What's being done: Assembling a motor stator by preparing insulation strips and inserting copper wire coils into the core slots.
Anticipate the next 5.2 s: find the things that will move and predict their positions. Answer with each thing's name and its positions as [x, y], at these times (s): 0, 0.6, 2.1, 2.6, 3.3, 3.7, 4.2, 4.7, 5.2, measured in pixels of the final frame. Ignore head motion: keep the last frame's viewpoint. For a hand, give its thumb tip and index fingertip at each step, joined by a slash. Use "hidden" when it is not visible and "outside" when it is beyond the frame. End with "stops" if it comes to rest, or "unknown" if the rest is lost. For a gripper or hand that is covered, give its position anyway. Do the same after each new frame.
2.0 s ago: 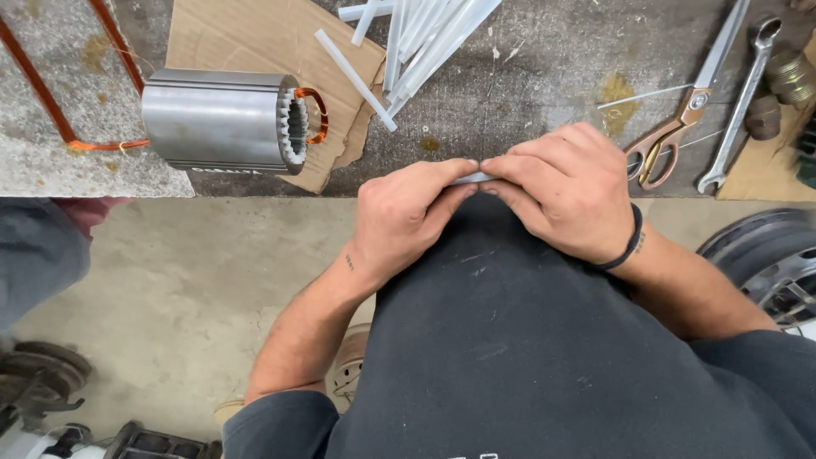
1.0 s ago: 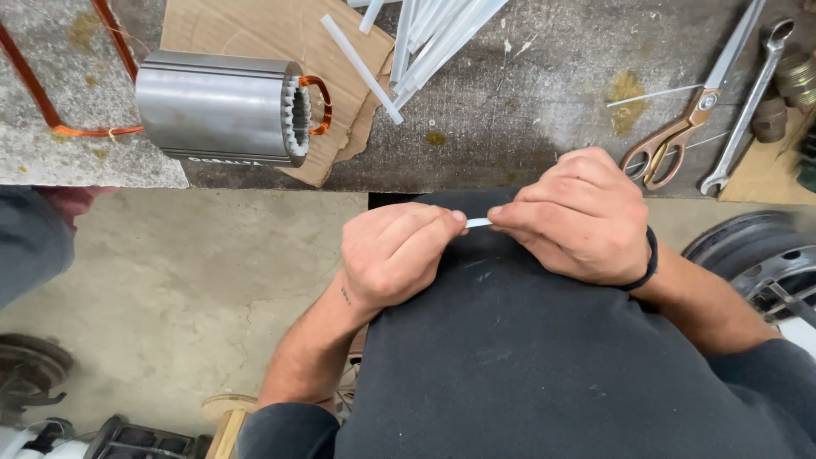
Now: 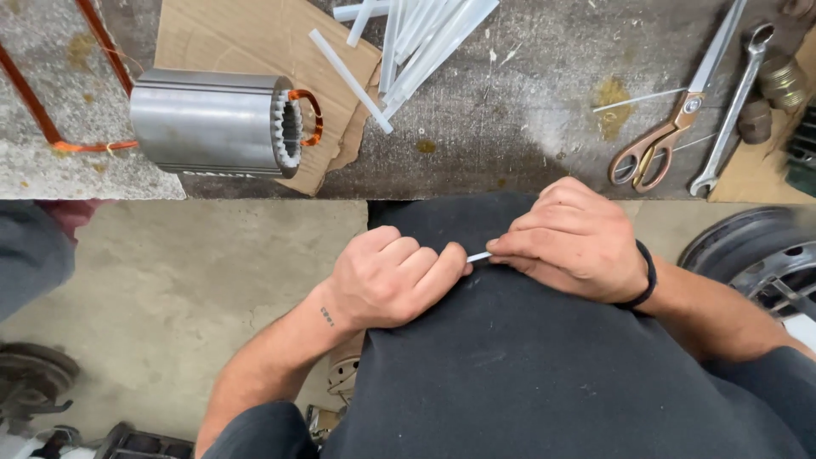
translucent white insulation strip: [479, 258] [479, 261] [450, 239] [402, 234] [326, 230] [362, 214] [545, 12] hidden hidden
cylindrical steel stator core: [213, 122] [213, 122] [213, 122] [213, 122] [213, 122] [213, 122] [213, 122] [214, 133] [110, 137]
copper wire coil loop: [51, 48] [51, 48] [51, 48] [51, 48] [51, 48] [51, 48] [51, 48] [42, 86] [15, 154]
left hand: [468, 265]/[441, 260] [451, 270]/[424, 270] [443, 243]/[436, 235] [385, 243]/[377, 222] [298, 235]/[293, 225] [346, 217]/[326, 220] [152, 206]/[138, 190] [76, 169]/[79, 162] [68, 223]/[91, 222]
right hand: [495, 255]/[493, 247] [500, 260]/[516, 249] [462, 234]/[462, 233] [413, 230]/[416, 216] [355, 236]/[345, 219] [422, 226]/[388, 209] [576, 77]/[559, 29] [242, 163]/[217, 95] [157, 199]/[166, 88]

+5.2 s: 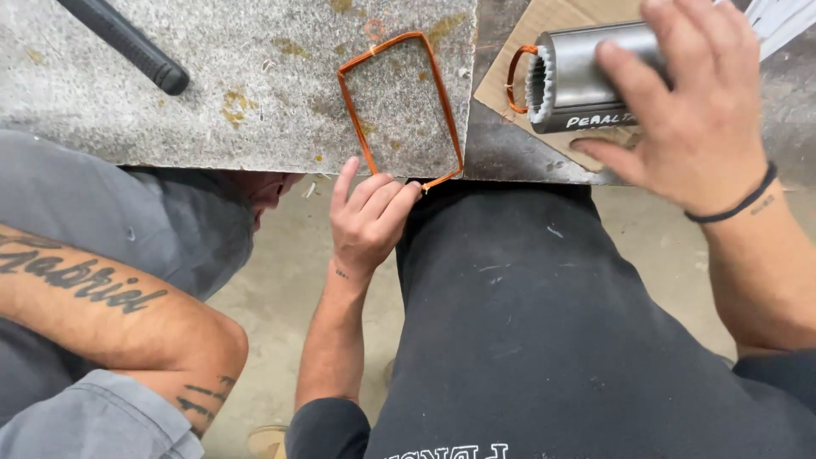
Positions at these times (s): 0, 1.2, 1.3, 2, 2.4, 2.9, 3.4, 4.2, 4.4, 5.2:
cylindrical steel stator core: [607, 77] [613, 94] stops
copper wire coil loop: [402, 115] [433, 168] [439, 166] [468, 165] [488, 173] [478, 184] [513, 177] [454, 159] [459, 152] [410, 170]
left hand: [405, 186]/[415, 189] [457, 225]/[469, 195] [464, 219]/[473, 183] [479, 223]/[489, 189] [527, 240]/[521, 198] [502, 258]/[496, 223] [581, 237]/[571, 201] [372, 168]/[373, 80] [394, 183]/[400, 103] [386, 208]/[409, 188]
right hand: [579, 149]/[616, 43] [472, 222]/[464, 206] [472, 208]/[458, 207] [494, 245]/[462, 147] [555, 252]/[521, 176] [530, 289]/[505, 210] [556, 248]/[534, 151] [530, 208]/[504, 198] [541, 202]/[509, 193] [489, 216]/[458, 179]

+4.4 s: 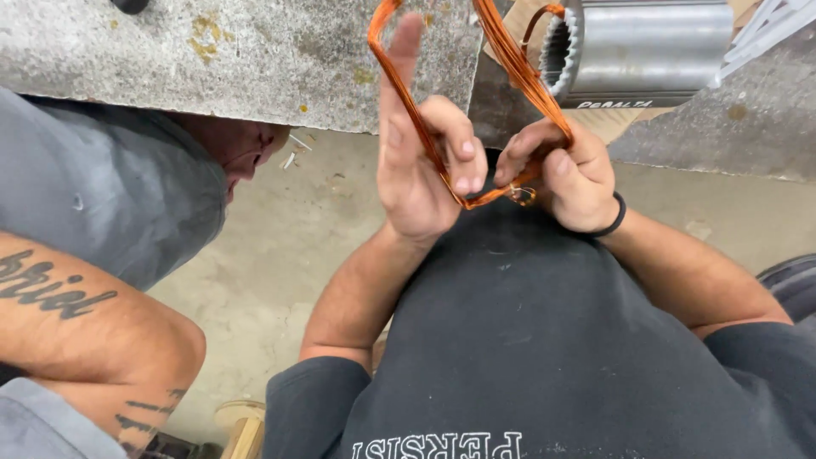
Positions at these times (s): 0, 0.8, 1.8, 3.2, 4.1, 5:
copper wire coil loop: [469, 92] [412, 109] [427, 87] [452, 180] [408, 177] [462, 60]
left hand: [394, 116]/[405, 26] [382, 146]/[412, 123] [394, 87]/[424, 76] [407, 228]/[408, 207] [376, 197]/[375, 179] [440, 73]/[404, 59]
right hand: [555, 159]/[517, 151] [492, 176]/[462, 129] [485, 162]/[477, 106] [496, 107]/[481, 80] [450, 218]/[448, 134] [732, 53]/[744, 33]

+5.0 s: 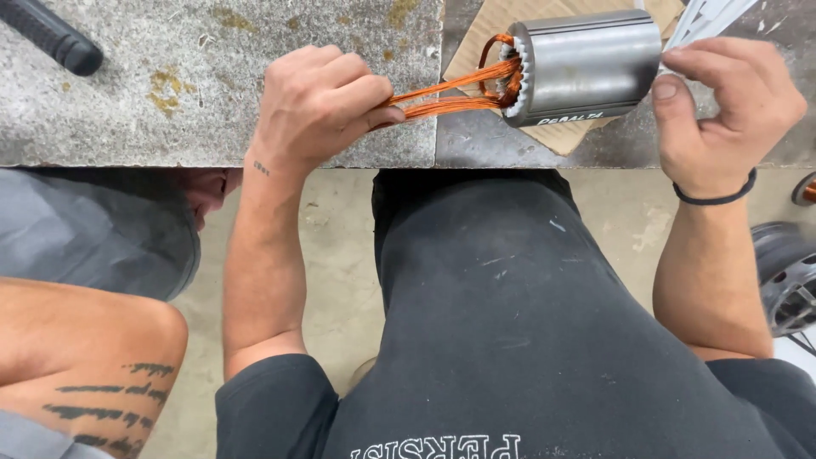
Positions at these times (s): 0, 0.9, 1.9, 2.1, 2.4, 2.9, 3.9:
cylindrical steel stator core: [584, 68] [584, 68] [584, 68] [584, 68] [584, 68] [591, 68] [603, 69]
copper wire coil loop: [427, 99] [417, 87] [387, 124] [376, 123] [329, 99] [326, 108] [326, 108]
left hand: [408, 113]/[372, 101] [400, 89]/[378, 76] [369, 181]/[355, 98] [345, 120]/[357, 89] [306, 118]/[313, 69] [474, 156]/[491, 149] [536, 115]/[536, 99]
right hand: [664, 73]/[670, 54] [669, 56]/[685, 35] [440, 140]/[440, 133] [425, 141]/[425, 133] [449, 162]/[449, 131] unknown

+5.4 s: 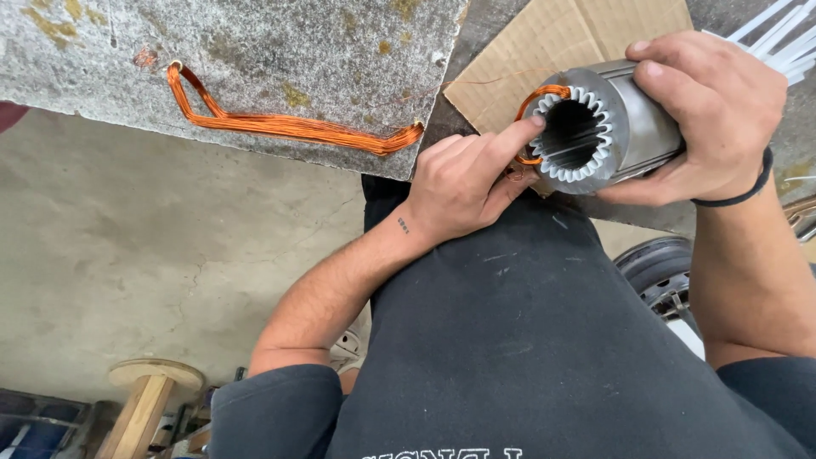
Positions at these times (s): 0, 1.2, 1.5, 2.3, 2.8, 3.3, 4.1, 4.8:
cylindrical steel stator core: [612, 125] [605, 129] [585, 117] [611, 143] [619, 142] [605, 135] stops
copper wire coil loop: [293, 128] [293, 128] [293, 128] [432, 141] [435, 136] [433, 132] [428, 202] [484, 209]
left hand: [533, 168]/[533, 122] [534, 168]/[536, 113] [411, 201]/[405, 157] [454, 118]/[445, 134] [475, 118]/[447, 126] [482, 130]/[459, 117] [439, 185]/[455, 187] [401, 183]/[403, 190]
right hand: [578, 177]/[640, 76] [569, 183]/[630, 77] [545, 178]/[600, 72] [547, 194]/[584, 106] [548, 191]/[586, 104] [539, 195]/[584, 92] [466, 227]/[504, 185] [510, 254]/[549, 179]

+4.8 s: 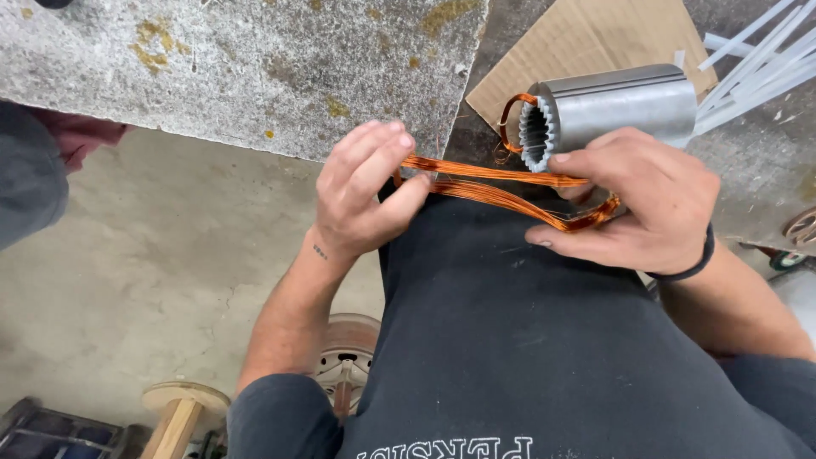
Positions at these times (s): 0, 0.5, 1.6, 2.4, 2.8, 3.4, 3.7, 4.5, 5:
cylindrical steel stator core: [611, 117] [611, 117] [611, 123] [617, 126] [594, 124] [558, 130] [550, 126] [559, 125] [592, 152]
copper wire coil loop: [500, 186] [474, 175] [471, 142] [520, 149] [524, 134] [578, 138] [590, 131] [580, 125] [608, 143]
left hand: [425, 174]/[427, 179] [414, 177]/[418, 168] [416, 134]/[398, 156] [475, 147]/[470, 162] [495, 132]/[485, 144] [505, 169]/[495, 158] [506, 170]/[504, 159] [511, 161]/[507, 144] [506, 126]/[499, 132]
right hand: [527, 236]/[561, 163] [523, 227]/[561, 175] [639, 129]/[694, 77] [681, 126]/[678, 115] [646, 149]/[646, 152] [635, 141]/[641, 126] [652, 140]/[642, 131] [685, 174]/[695, 65] [585, 188]/[644, 137]

